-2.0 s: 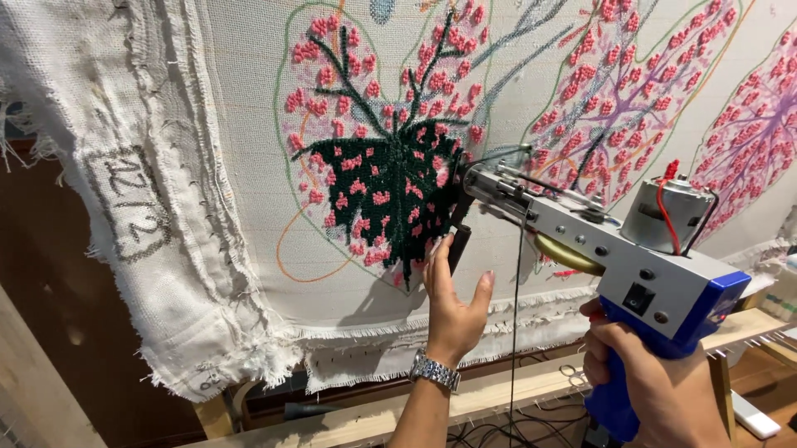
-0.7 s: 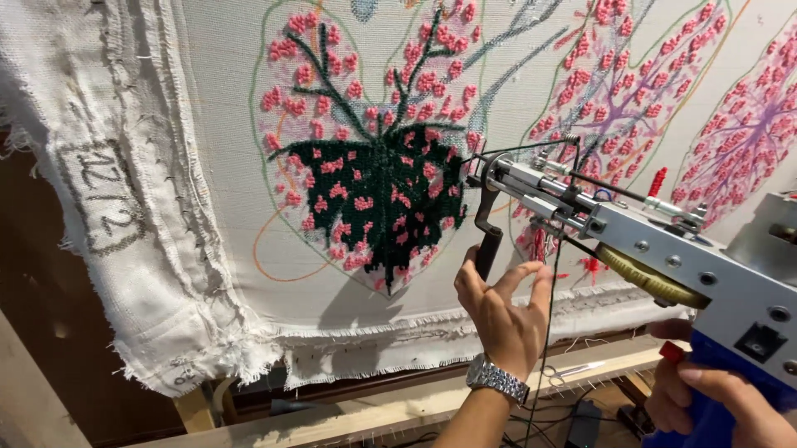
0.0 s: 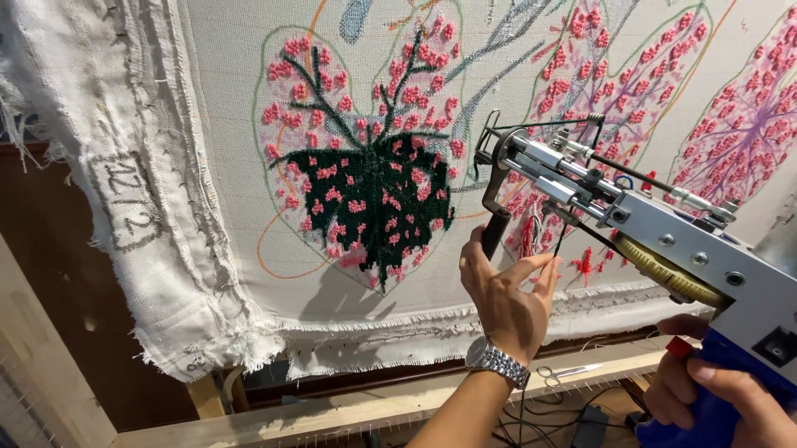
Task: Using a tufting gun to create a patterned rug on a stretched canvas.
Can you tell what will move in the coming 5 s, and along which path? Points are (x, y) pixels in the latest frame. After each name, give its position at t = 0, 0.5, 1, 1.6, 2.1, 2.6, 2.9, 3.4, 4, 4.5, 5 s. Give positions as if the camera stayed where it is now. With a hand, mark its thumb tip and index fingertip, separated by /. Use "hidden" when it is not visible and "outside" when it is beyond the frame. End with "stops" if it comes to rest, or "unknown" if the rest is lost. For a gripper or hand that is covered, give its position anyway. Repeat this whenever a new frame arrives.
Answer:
blue and silver tufting gun: (735, 279) (759, 277) (779, 270) (669, 298) (630, 297) (612, 294) (628, 299) (646, 301) (647, 275) (634, 267) (579, 249)
left hand: (556, 264)/(548, 255) (461, 195)/(444, 179) (441, 172)/(434, 176) (465, 294)/(451, 265) (450, 305)/(470, 302) (448, 299)/(461, 301) (463, 301)/(469, 310) (478, 308)/(473, 322) (462, 278)/(457, 258) (458, 274)/(456, 252) (440, 268)/(436, 238)
right hand: (700, 363)/(669, 338) (717, 362)/(685, 329) (734, 363)/(698, 329) (668, 384)/(649, 345) (630, 368)/(601, 343) (614, 362)/(587, 344) (634, 368)/(607, 349) (647, 379)/(616, 353) (638, 354)/(628, 325) (620, 341)/(613, 315) (563, 316)/(564, 295)

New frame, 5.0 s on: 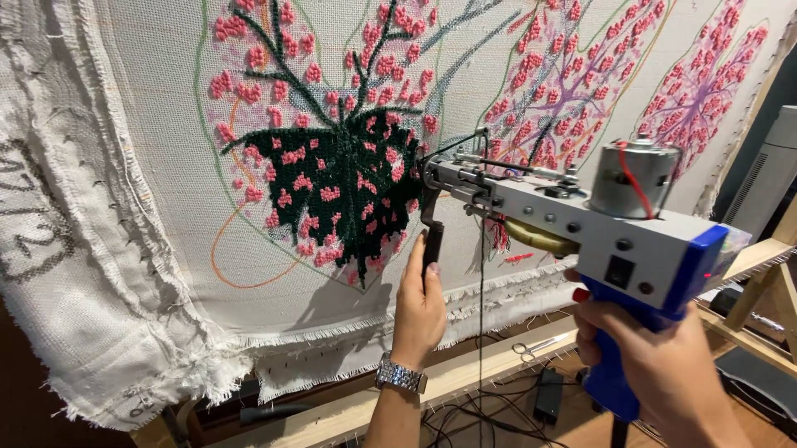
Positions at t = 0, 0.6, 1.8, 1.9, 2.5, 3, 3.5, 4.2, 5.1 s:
blue and silver tufting gun: (588, 231) (565, 233) (639, 251) (657, 250) (638, 261) (629, 252) (584, 236) (565, 237) (635, 250)
left hand: (431, 267)/(421, 233) (414, 251)/(408, 221) (509, 256)/(496, 250) (511, 260)/(500, 254) (514, 288)/(503, 288) (519, 283)/(504, 278) (512, 274)/(484, 263) (498, 273)/(456, 254) (513, 251)/(504, 241)
right hand: (584, 305)/(577, 282) (560, 300)/(551, 287) (634, 335)/(614, 303) (647, 339)/(624, 307) (639, 343)/(625, 308) (632, 331)/(616, 304) (582, 310)/(572, 285) (557, 309)/(547, 295) (629, 335)/(608, 306)

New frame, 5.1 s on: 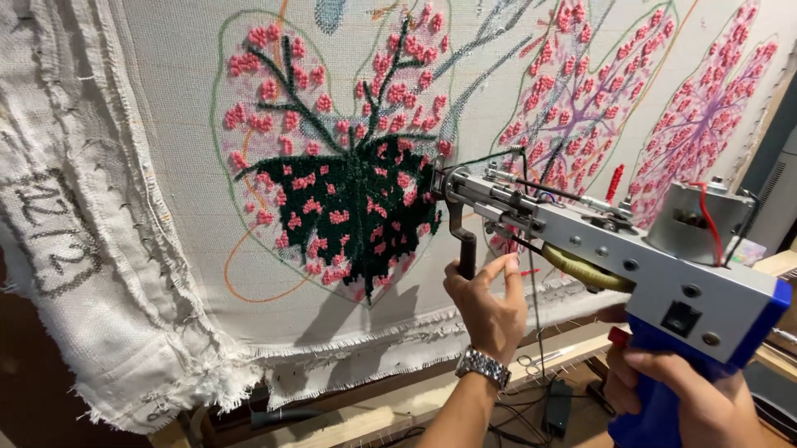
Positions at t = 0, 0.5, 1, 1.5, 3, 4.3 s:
blue and silver tufting gun: (641, 269) (705, 275) (652, 277) (646, 272) (572, 248) (713, 289)
left hand: (520, 266)/(511, 257) (552, 270)/(538, 270) (542, 294)/(524, 295) (544, 288)/(522, 288) (514, 265)/(479, 262) (581, 267)/(563, 262)
right hand: (635, 355)/(614, 324) (691, 372)/(657, 327) (654, 366)/(634, 330) (647, 361)/(626, 323) (565, 321)/(559, 299) (696, 372)/(660, 332)

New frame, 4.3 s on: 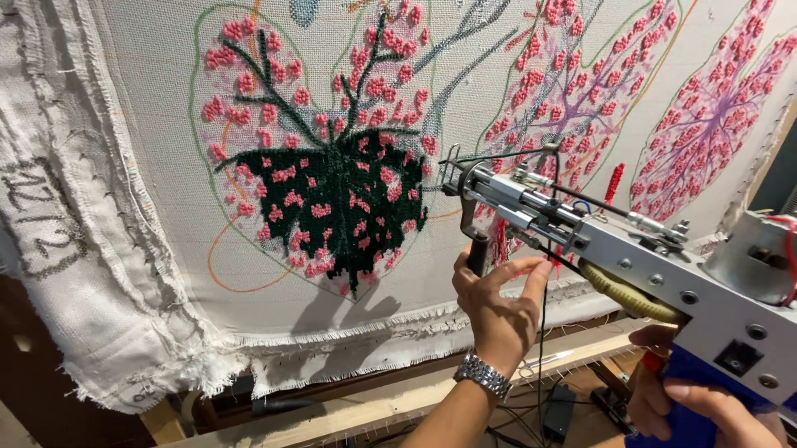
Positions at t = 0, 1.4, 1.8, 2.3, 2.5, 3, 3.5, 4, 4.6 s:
blue and silver tufting gun: (692, 300) (706, 303) (678, 308) (689, 287) (665, 269) (650, 254) (600, 235) (578, 237) (583, 228)
left hand: (552, 270)/(537, 264) (526, 314)/(516, 315) (520, 316)/(494, 296) (451, 274)/(456, 265) (441, 270)/(450, 261) (437, 271)/(448, 259) (425, 269)/(420, 239) (427, 250)/(431, 254) (431, 245)/(432, 248)
right hand: (673, 385)/(643, 342) (694, 383)/(646, 350) (669, 393)/(626, 357) (687, 387)/(648, 353) (674, 368)/(643, 337) (660, 352)/(626, 323) (600, 322)/(587, 296) (578, 324)/(574, 287) (582, 313)/(577, 287)

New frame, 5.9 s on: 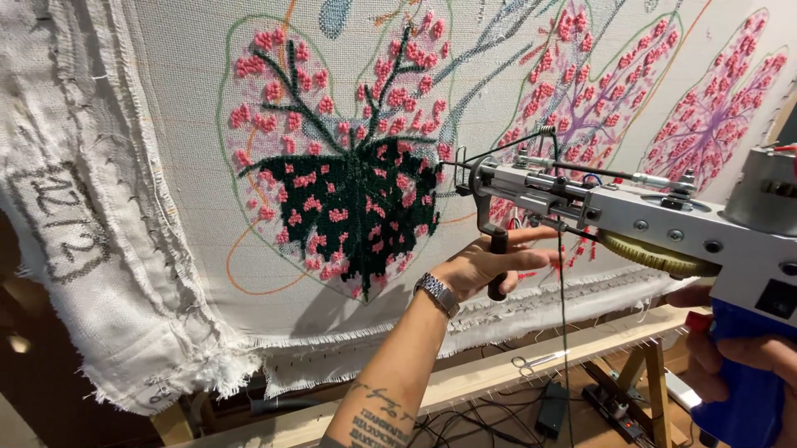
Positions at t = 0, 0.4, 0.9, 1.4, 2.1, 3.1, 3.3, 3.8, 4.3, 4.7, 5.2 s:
blue and silver tufting gun: (720, 248) (752, 262) (696, 252) (672, 244) (600, 227) (670, 256) (701, 258) (681, 257) (663, 242) (640, 236) (599, 231)
left hand: (542, 260)/(555, 242) (563, 271)/(561, 272) (543, 284)/(536, 288) (532, 281)/(524, 283) (511, 233)/(509, 230) (526, 253)/(543, 236) (548, 263)/(562, 251) (544, 272)/(544, 276) (531, 272)/(530, 272) (523, 261)/(524, 261) (501, 239)/(508, 239)
right hand: (727, 345)/(691, 313) (748, 354)/(699, 305) (713, 345)/(680, 311) (688, 338)/(657, 303) (601, 306)/(595, 291) (678, 349)/(650, 300) (712, 354)/(674, 305) (699, 358)/(665, 304) (675, 330)/(644, 291) (654, 323)/(621, 290) (604, 313)/(585, 293)

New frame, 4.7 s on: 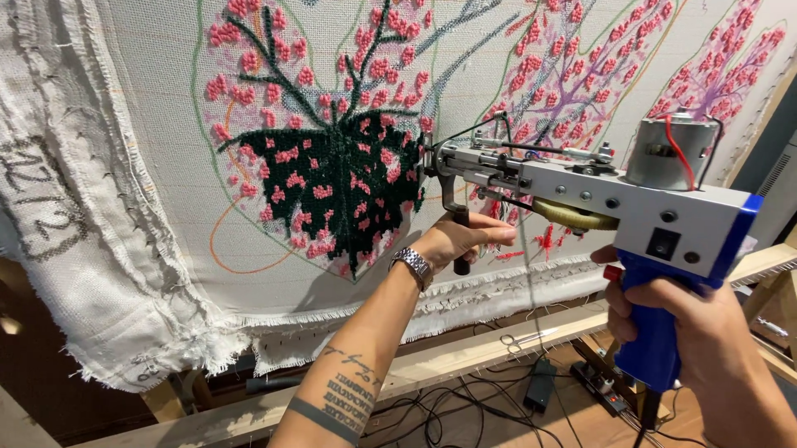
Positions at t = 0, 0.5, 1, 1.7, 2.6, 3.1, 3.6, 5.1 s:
blue and silver tufting gun: (624, 207) (584, 203) (583, 199) (611, 204) (655, 236) (638, 223) (587, 202) (646, 265)
left hand: (510, 235)/(511, 236) (488, 214)/(495, 214) (486, 203)/(493, 205) (495, 208)/(500, 203) (515, 258)/(511, 262) (508, 251)/(508, 252) (495, 217)/(497, 219) (512, 235)/(520, 229)
right hand: (634, 290)/(603, 260) (585, 282)/(567, 263) (581, 277)/(566, 257) (612, 287)/(585, 257) (664, 328)/(628, 285) (649, 306)/(611, 274) (589, 283)/(568, 265) (648, 335)/(635, 291)

